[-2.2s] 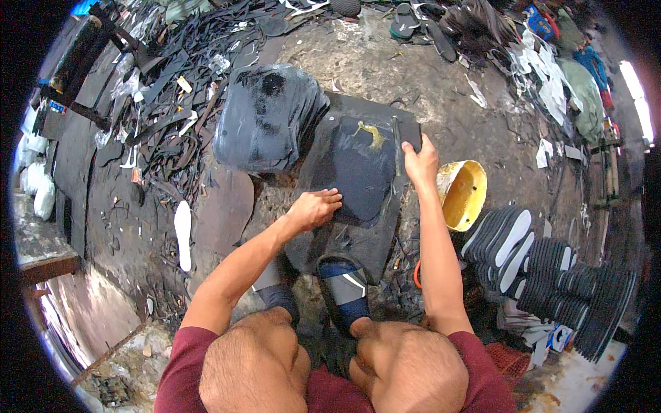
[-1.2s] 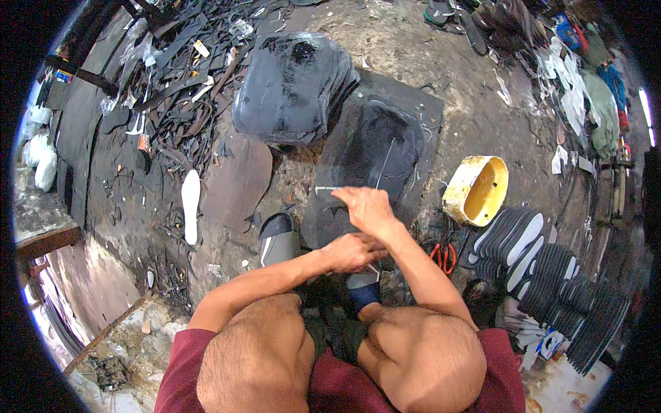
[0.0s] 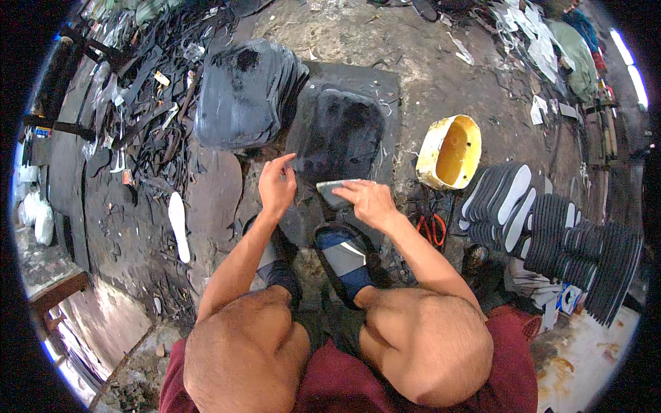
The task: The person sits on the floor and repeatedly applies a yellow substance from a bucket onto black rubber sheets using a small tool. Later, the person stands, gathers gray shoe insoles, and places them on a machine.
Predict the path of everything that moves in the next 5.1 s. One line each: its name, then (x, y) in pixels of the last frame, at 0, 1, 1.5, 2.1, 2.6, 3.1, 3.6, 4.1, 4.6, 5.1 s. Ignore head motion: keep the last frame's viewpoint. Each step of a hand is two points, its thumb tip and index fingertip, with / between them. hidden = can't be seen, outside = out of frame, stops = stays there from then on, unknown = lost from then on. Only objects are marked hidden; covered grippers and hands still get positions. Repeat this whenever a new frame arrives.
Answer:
flat dark glue spreader: (336, 193) (473, 129) (454, 121) (344, 123) (372, 103) (314, 92) (305, 192) (325, 117) (357, 126) (335, 201)
black rubber sheet: (342, 136) (315, 67) (240, 91) stops
left hand: (290, 168)/(293, 155) (281, 55)/(279, 48) (260, 153)/(250, 148) (322, 227)/(314, 216) (322, 191)/(330, 169) (326, 183)/(328, 161) (227, 208)/(219, 195) (338, 200)/(343, 188) (338, 206)/(348, 189) (289, 178)/(290, 165)
right hand: (352, 197)/(336, 190) (469, 136)/(474, 125) (452, 130)/(461, 114) (340, 139)/(336, 122) (371, 111)/(384, 99) (330, 97)/(321, 85) (325, 195)/(317, 182) (342, 130)/(329, 117) (376, 124)/(358, 121) (356, 206)/(346, 190)

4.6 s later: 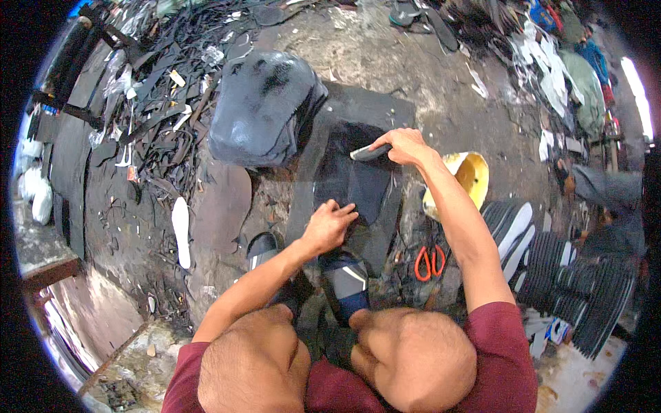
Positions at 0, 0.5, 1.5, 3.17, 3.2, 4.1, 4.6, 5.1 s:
flat dark glue spreader: (370, 152) (342, 226) (360, 161) (503, 194) (497, 203) (336, 114) (318, 210) (366, 146)
left hand: (343, 229)/(355, 214) (298, 198)/(300, 185) (330, 220)/(331, 207) (345, 236)/(339, 203) (346, 235)/(341, 202) (324, 235)/(325, 218) (301, 235)/(302, 226) (302, 236)/(301, 226)
right hand: (389, 152)/(371, 147) (362, 231)/(354, 216) (378, 170)/(366, 161) (507, 201)/(513, 184) (505, 209)/(505, 188) (351, 122)/(345, 107) (340, 214)/(330, 204) (369, 162)/(356, 147)

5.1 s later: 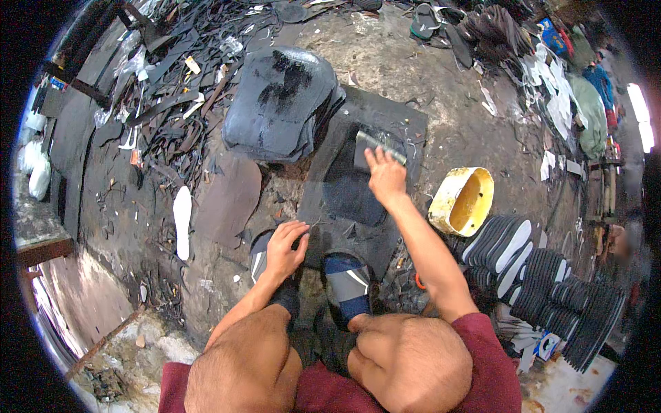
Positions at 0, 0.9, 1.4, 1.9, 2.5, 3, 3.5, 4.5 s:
flat dark glue spreader: (376, 152) (344, 208) (411, 124) (448, 139) (461, 228) stops
black rubber sheet: (362, 178) (362, 178) (362, 178) (362, 178) (285, 74) (266, 85) stops
left hand: (306, 237)/(306, 227) (298, 230)/(298, 221) (338, 222)/(347, 211) (338, 225)/(343, 214) (235, 77)/(245, 65) (241, 120)/(242, 103) (185, 99)/(190, 83) (167, 131)/(177, 107)
right hand: (377, 168)/(365, 152) (364, 228)/(352, 210) (408, 140)/(415, 123) (445, 152)/(462, 133) (445, 254)/(461, 262) (495, 321)/(496, 322) (501, 306)/(502, 317) (503, 300)/(513, 319)

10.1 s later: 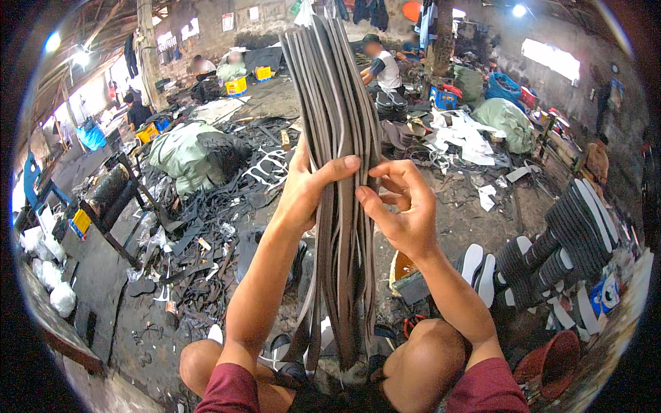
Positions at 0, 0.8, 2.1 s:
bundle of long gray strips: (340, 186) (347, 181) (293, 178)
left hand: (353, 165)/(339, 126) (349, 161)/(337, 132) (256, 124)/(251, 112)
right hand: (361, 192)/(373, 172) (379, 191)/(376, 174) (436, 147)/(467, 125)

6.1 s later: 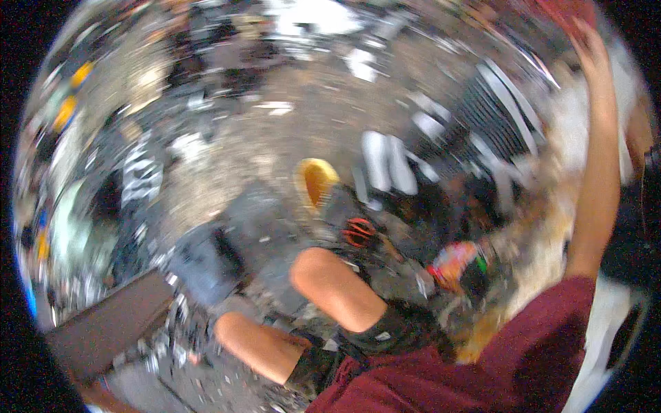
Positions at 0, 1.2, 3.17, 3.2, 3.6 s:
red plastic basket: (563, 12) (95, 327) hidden hidden (62, 340)
right hand: (578, 28)/(572, 18) (76, 361)/(70, 333) unknown

